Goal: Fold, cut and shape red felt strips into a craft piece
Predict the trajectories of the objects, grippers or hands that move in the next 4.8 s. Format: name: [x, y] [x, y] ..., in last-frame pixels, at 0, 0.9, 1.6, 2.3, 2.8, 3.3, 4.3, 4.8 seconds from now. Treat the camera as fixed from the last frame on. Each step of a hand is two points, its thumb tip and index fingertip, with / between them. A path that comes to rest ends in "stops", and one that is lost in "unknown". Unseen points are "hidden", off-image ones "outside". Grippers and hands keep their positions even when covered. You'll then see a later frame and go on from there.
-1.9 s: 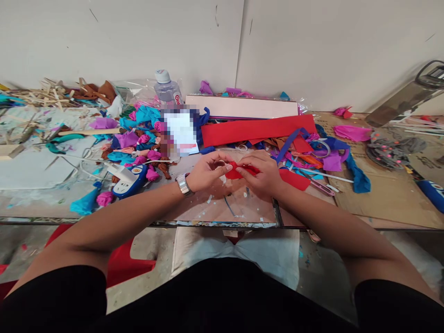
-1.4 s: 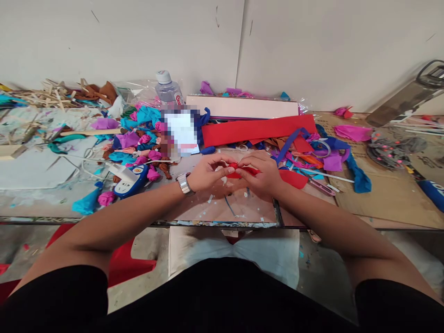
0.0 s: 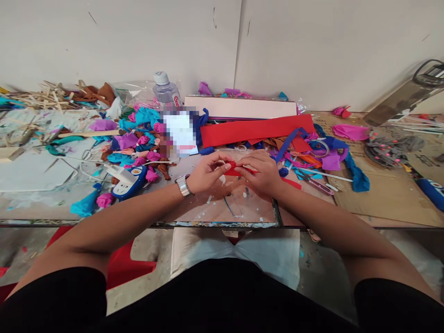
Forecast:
narrow red felt strip: [234, 169] [236, 169] [234, 170] [238, 164] [239, 164] [241, 164] [241, 188] [238, 176]
left hand: [232, 166]/[233, 162] [234, 171]/[234, 164] [233, 168]/[238, 164] [228, 158]/[223, 164] [223, 156]/[223, 160] [227, 159]/[225, 162] [235, 174]/[239, 170] [232, 166]/[232, 171]
right hand: [235, 169]/[236, 168] [234, 169]/[238, 168] [236, 168]/[238, 165] [243, 162]/[239, 155] [246, 161]/[241, 154] [246, 161]/[242, 153] [243, 161]/[243, 153] [256, 143]/[253, 142]

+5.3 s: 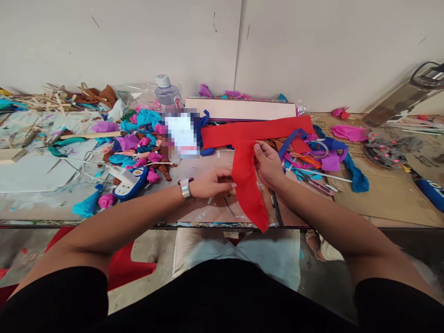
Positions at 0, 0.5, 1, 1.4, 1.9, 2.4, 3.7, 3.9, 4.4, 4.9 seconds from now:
narrow red felt strip: [246, 183] [236, 183] [236, 183] [237, 184] [241, 191] [247, 203] [250, 191] stops
left hand: [240, 187]/[243, 187] [229, 160]/[223, 156] [227, 162]/[226, 155] [225, 161]/[224, 158] [228, 162]/[227, 156] [235, 176]/[238, 164] [232, 169]/[234, 167] [233, 173]/[233, 168] [235, 173]/[235, 171] [230, 167]/[234, 168]
right hand: [255, 144]/[251, 145] [244, 154]/[243, 154] [245, 157]/[243, 156] [245, 154]/[244, 154] [243, 156]/[242, 157] [233, 172]/[235, 174] stops

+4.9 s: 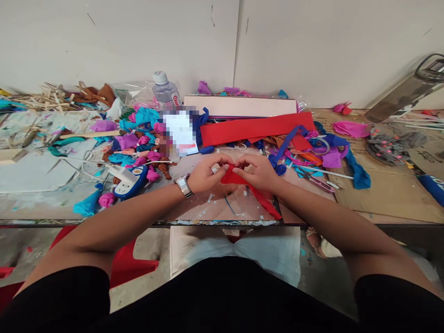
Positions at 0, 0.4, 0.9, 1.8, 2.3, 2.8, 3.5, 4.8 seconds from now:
narrow red felt strip: [251, 188] [248, 185] [246, 184] [247, 185] [248, 185] [231, 173] [232, 174] [231, 166]
left hand: [229, 165]/[234, 166] [229, 167]/[234, 160] [230, 168]/[235, 157] [232, 173]/[240, 153] [234, 171]/[236, 154] [230, 164]/[232, 162] [231, 168]/[235, 155] [233, 169]/[234, 157]

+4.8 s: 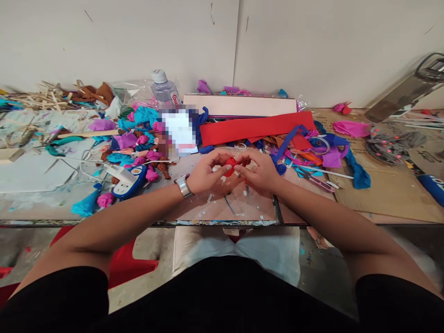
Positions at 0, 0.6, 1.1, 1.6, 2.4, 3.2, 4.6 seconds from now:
narrow red felt strip: [231, 166] [234, 170] [235, 173] [238, 175] [237, 175] [236, 175] [232, 168]

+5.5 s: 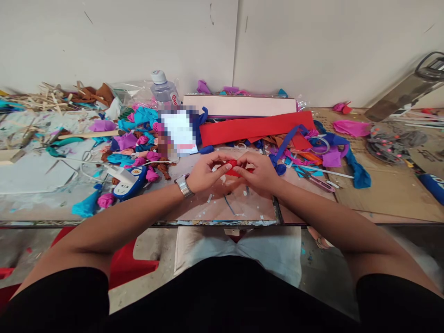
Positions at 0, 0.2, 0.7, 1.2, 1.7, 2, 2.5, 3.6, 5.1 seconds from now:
right hand: [232, 169]/[238, 170] [232, 169]/[238, 170] [234, 167]/[237, 167] [235, 168]/[238, 170] [234, 167]/[239, 169] [234, 168]/[238, 168] [234, 168]/[237, 164] [236, 169]/[236, 163] [234, 169]/[232, 160]

